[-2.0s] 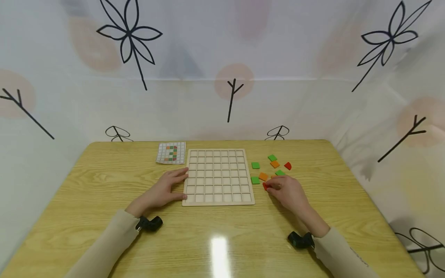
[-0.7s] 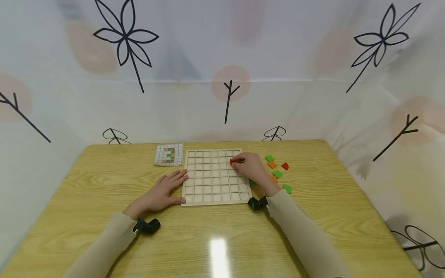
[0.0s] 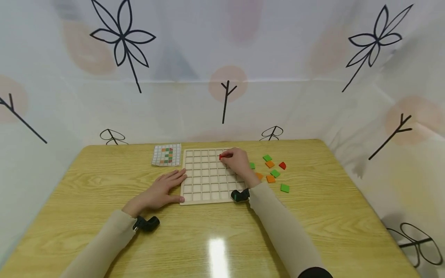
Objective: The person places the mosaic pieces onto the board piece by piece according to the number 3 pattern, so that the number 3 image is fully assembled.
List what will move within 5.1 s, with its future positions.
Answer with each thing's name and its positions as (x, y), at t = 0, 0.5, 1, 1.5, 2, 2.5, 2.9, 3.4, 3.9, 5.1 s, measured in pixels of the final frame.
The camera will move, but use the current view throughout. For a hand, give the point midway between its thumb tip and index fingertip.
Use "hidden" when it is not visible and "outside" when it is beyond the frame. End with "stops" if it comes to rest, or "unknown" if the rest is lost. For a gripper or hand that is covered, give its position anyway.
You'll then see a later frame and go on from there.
right hand: (227, 158) (227, 158) (228, 158) (227, 157) (227, 158) (229, 155) (241, 153) (254, 159) (254, 163) (255, 165)

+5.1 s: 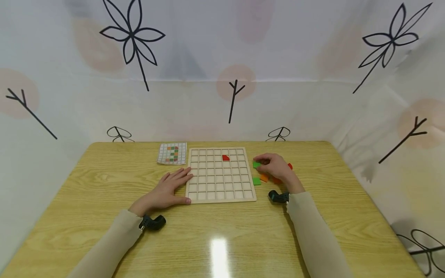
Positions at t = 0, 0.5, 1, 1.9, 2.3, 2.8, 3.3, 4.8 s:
green square mosaic piece: (257, 164) (256, 163) (256, 163) (236, 160) (226, 159) (220, 158) stops
right hand: (262, 165) (261, 164) (260, 164) (240, 162) (230, 161) (224, 158) (223, 159) (243, 153)

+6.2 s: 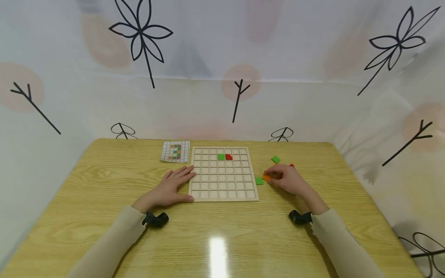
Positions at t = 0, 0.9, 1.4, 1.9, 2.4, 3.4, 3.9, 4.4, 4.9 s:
orange square mosaic piece: (266, 178) (268, 176) (259, 171) (243, 165) (233, 163) (221, 158) (215, 157) stops
right hand: (273, 178) (275, 176) (264, 172) (247, 166) (237, 163) (226, 158) (220, 156) stops

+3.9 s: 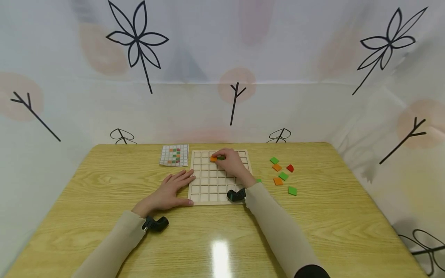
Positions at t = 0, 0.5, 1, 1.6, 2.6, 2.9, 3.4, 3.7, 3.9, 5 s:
green square mosaic piece: (274, 161) (274, 161) (274, 161) (274, 161) hidden hidden (273, 161) (270, 160) (270, 160) (253, 162)
right hand: (219, 159) (218, 160) (219, 160) (218, 161) (256, 154) (272, 155) (279, 159) (275, 159) (274, 159) (256, 162)

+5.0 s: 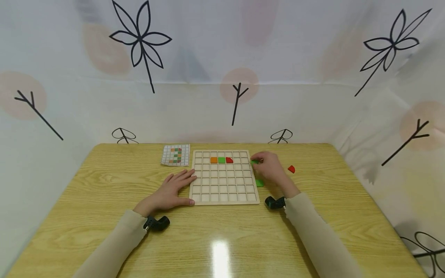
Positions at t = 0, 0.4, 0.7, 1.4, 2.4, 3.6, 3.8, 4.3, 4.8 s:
green square mosaic piece: (254, 162) (243, 168) (235, 169) (233, 170) (232, 168) stops
right hand: (257, 163) (246, 168) (239, 171) (239, 171) (237, 169) stops

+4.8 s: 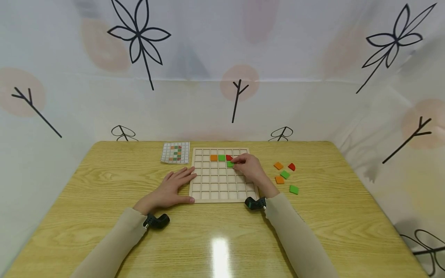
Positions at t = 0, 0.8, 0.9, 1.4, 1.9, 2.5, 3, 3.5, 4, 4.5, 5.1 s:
orange square mosaic piece: (280, 180) (280, 180) (280, 180) (280, 180) (280, 180) (280, 180) (280, 180) (278, 179) (268, 177) (249, 174) (235, 173)
right hand: (238, 165) (238, 164) (240, 162) (253, 163) (269, 171) (284, 179) (285, 180) (284, 179) (272, 177) (253, 175) (239, 174)

